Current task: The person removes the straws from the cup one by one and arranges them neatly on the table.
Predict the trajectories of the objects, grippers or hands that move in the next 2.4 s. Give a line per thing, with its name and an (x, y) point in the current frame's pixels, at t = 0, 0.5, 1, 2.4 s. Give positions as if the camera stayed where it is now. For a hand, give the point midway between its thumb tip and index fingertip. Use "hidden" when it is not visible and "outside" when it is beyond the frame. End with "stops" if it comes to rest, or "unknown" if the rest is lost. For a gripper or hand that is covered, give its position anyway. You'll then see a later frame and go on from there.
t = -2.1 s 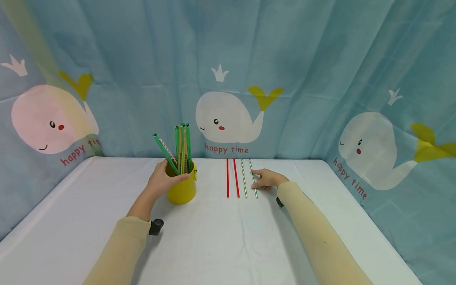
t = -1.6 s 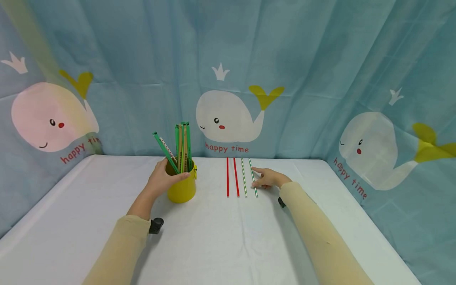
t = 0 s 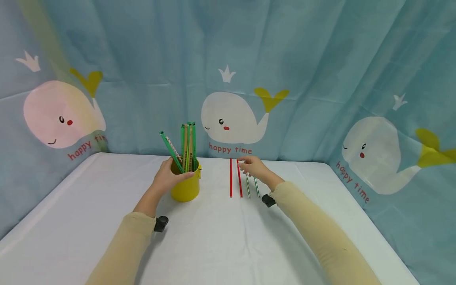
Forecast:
lime green straw: (191, 147) (191, 147) (186, 145) (195, 133)
right hand: (233, 162) (195, 148) (181, 145) (195, 112)

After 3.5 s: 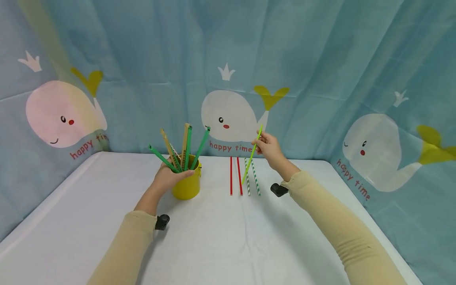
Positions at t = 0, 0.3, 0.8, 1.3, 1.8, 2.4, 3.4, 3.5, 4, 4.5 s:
lime green straw: (252, 155) (260, 161) (268, 164) (269, 167) (267, 175) (267, 181) (266, 180) (264, 179) stops
right hand: (251, 134) (255, 142) (262, 150) (263, 158) (260, 168) (259, 174) (260, 180) (259, 179) stops

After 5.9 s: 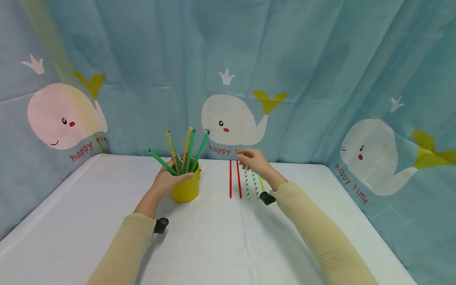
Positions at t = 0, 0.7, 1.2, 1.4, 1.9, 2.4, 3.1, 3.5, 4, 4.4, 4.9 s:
white patterned straw: (179, 159) hidden hidden hidden (175, 155) (180, 152) (201, 138) (232, 143) (260, 156) (273, 165) (273, 169)
right hand: (232, 155) (176, 144) (165, 143) (164, 145) (165, 146) (172, 134) (202, 121) (233, 123) (254, 135) (265, 147) (266, 157)

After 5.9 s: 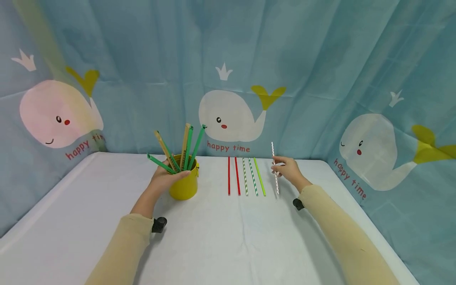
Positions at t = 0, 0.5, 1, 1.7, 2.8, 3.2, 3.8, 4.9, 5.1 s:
white patterned straw: (275, 169) (270, 177) (270, 180) (271, 179) (268, 177) stops
right hand: (268, 162) (263, 172) (262, 175) (265, 181) (263, 177) (263, 178) (263, 178) (265, 175) (265, 175)

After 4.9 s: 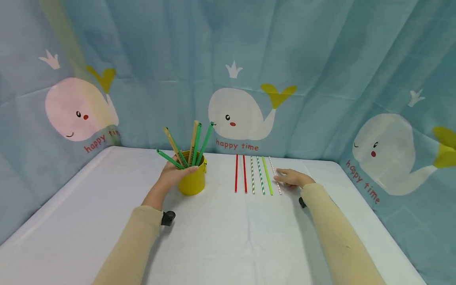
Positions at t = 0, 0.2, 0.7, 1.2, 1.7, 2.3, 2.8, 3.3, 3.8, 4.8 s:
green wrapped straw: (204, 146) (204, 146) (204, 146) (204, 146) (204, 146) (204, 146) (204, 146) (210, 143) (225, 135) (245, 166)
right hand: (273, 174) (273, 174) (273, 174) (272, 166) (243, 150) (206, 142) (200, 141) (205, 135) (223, 123) (242, 151)

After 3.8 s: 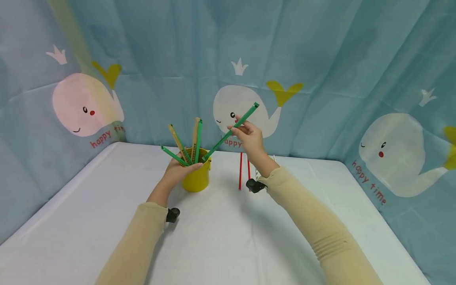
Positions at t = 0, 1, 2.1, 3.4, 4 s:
green wrapped straw: (230, 132) (249, 164) (243, 209) (242, 229) (241, 231)
right hand: (228, 120) (247, 149) (239, 189) (234, 212) (230, 213)

